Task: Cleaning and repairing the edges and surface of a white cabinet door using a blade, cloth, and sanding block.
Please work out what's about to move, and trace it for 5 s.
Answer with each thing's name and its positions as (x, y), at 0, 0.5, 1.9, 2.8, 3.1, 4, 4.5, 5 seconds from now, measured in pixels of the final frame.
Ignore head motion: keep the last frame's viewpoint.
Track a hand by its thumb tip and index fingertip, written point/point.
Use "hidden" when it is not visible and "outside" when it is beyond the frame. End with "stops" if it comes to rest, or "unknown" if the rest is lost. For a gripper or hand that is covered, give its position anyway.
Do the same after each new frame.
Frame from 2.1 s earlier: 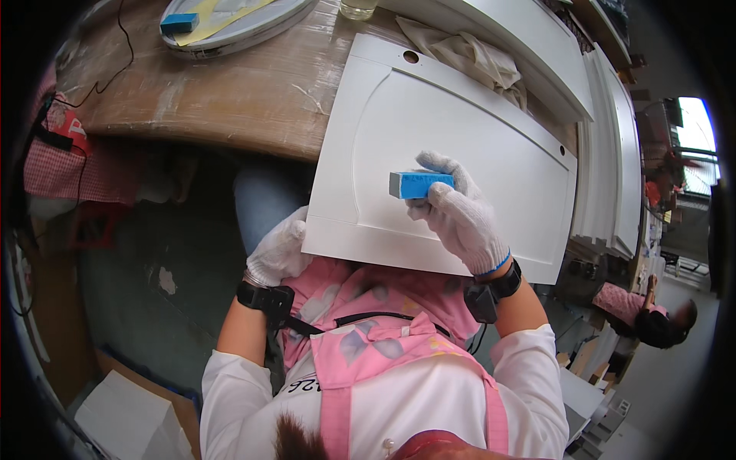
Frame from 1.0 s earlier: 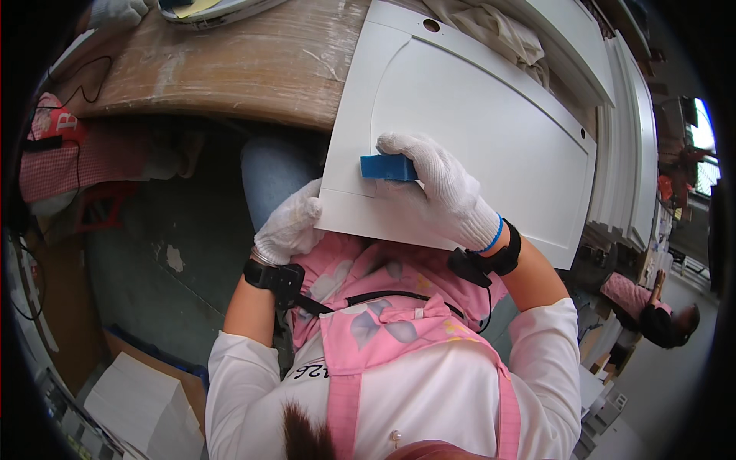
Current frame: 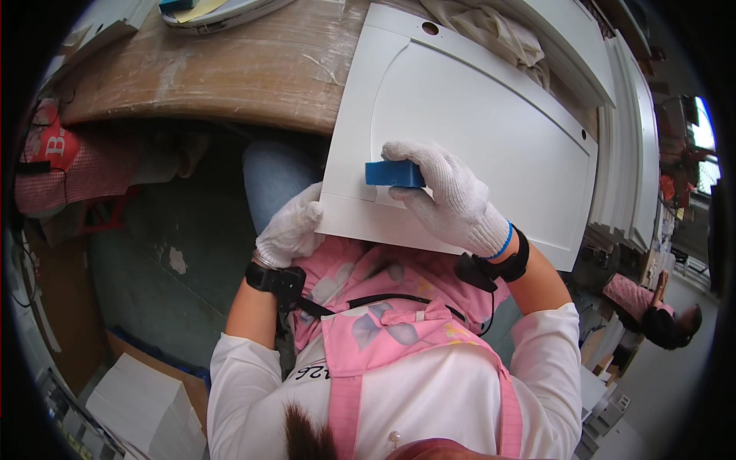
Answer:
blue sanding block: (394, 174) (412, 84) outside outside outside outside outside (575, 174)
white cabinet door: (466, 141) (483, 140) (402, 89) (441, 123) (441, 123) (451, 127) (481, 147) (477, 154)
left hand: (315, 205)/(346, 183) (318, 205)/(352, 184) (213, 129)/(301, 139) (307, 208)/(369, 199) (309, 210)/(368, 200) (314, 214)/(363, 194) (312, 197)/(345, 183) (289, 197)/(324, 175)
right hand: (392, 196)/(389, 156) (405, 102)/(412, 45) outside outside outside outside outside (595, 194)/(575, 156)

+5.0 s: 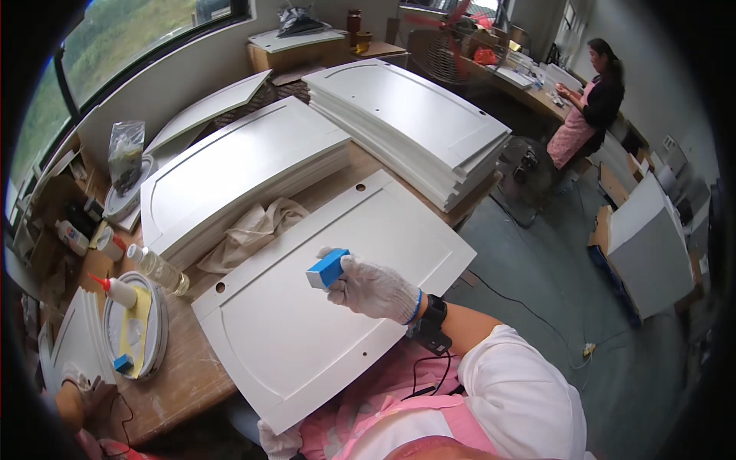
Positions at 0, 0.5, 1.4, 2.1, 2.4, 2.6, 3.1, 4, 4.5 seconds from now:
blue sanding block: (328, 268) (365, 260) (385, 264) (304, 347) (279, 367) (272, 374) (271, 375) (276, 382) (281, 382)
white cabinet door: (328, 297) (339, 286) (332, 294) (298, 318) (287, 328) stops
left hand: (258, 423)/(269, 397) (274, 418)/(261, 422) (248, 419)/(256, 395) (255, 417)/(273, 390) stops
right hand: (349, 257)/(323, 255) (385, 258)/(368, 250) (404, 269)/(382, 254) (308, 347)/(299, 327) (290, 373)/(269, 353) (282, 377)/(259, 362) (283, 376)/(255, 364) (286, 384)/(262, 372) (293, 383)/(265, 371)

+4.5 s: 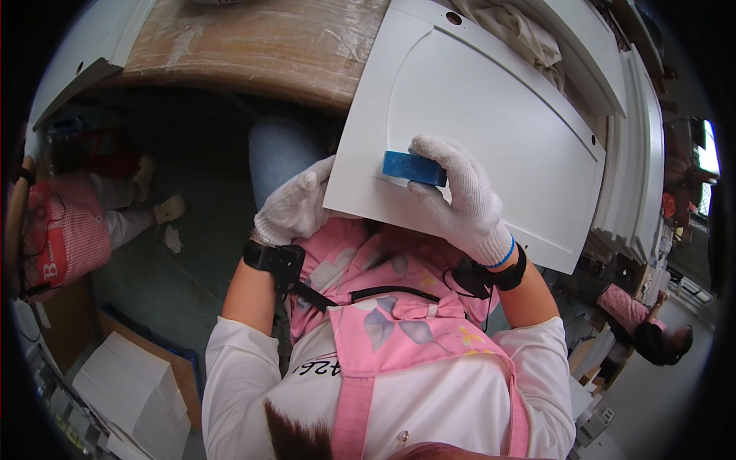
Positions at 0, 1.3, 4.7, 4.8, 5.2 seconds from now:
blue sanding block: (414, 169) (406, 142) (520, 175) (521, 170) (481, 121)
left hand: (305, 164)/(356, 157) (320, 173)/(359, 159) unknown
right hand: (418, 184)/(420, 142) (411, 150)/(415, 114) (540, 185)/(507, 172) (540, 179)/(505, 167) (517, 121)/(455, 125)

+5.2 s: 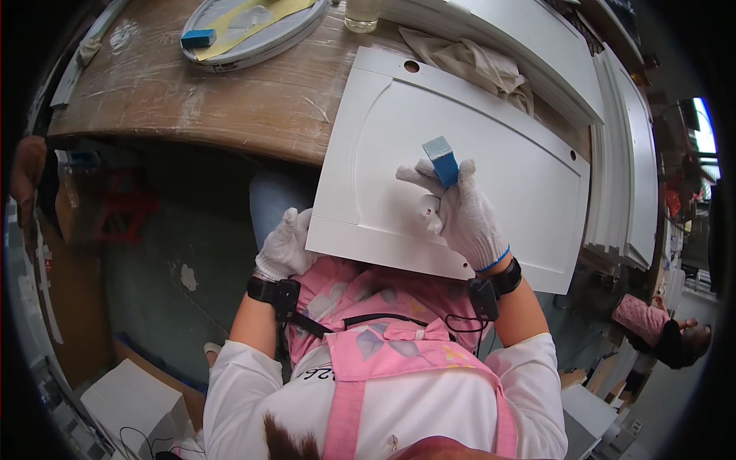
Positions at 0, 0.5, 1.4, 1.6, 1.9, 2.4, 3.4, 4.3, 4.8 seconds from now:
blue sanding block: (442, 162) (386, 204) (389, 158) (378, 166) (369, 174) (372, 158) (373, 141) (414, 99) (412, 140)
white cabinet door: (458, 172) (449, 173) (441, 174) (435, 176) (432, 176) (438, 177) (443, 168) (450, 175) (454, 188)
left hand: (291, 209)/(329, 207) (297, 211)/(322, 204) (313, 221)/(338, 212) (302, 220)/(337, 212) (292, 219)/(338, 212) (306, 222)/(339, 216) (284, 216)/(342, 217) (321, 229)/(343, 223) (316, 231)/(354, 243)
right hand: (475, 157)/(420, 170) (407, 181)/(399, 213) (391, 170)/(398, 131) (386, 176)/(382, 140) (379, 185)/(370, 147) (379, 173)/(372, 138) (377, 150)/(377, 115) (414, 100)/(424, 80) (424, 131)/(413, 124)

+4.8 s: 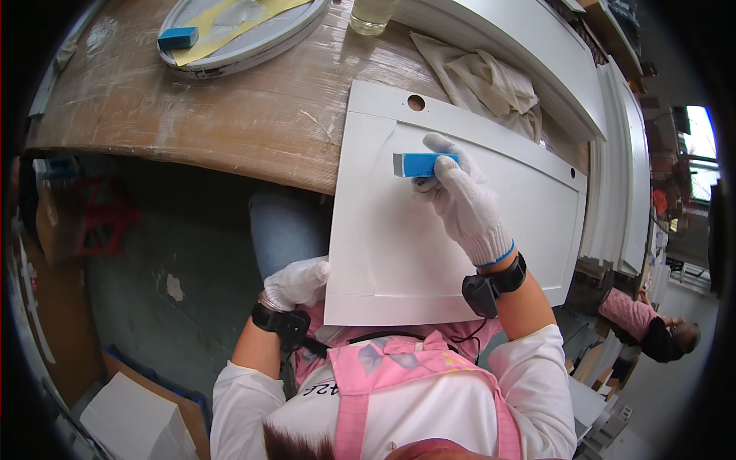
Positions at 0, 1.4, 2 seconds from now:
blue sanding block: (425, 164) (402, 142) (427, 122)
right hand: (440, 157)/(425, 144) (402, 159)/(407, 124) (421, 135)/(435, 100)

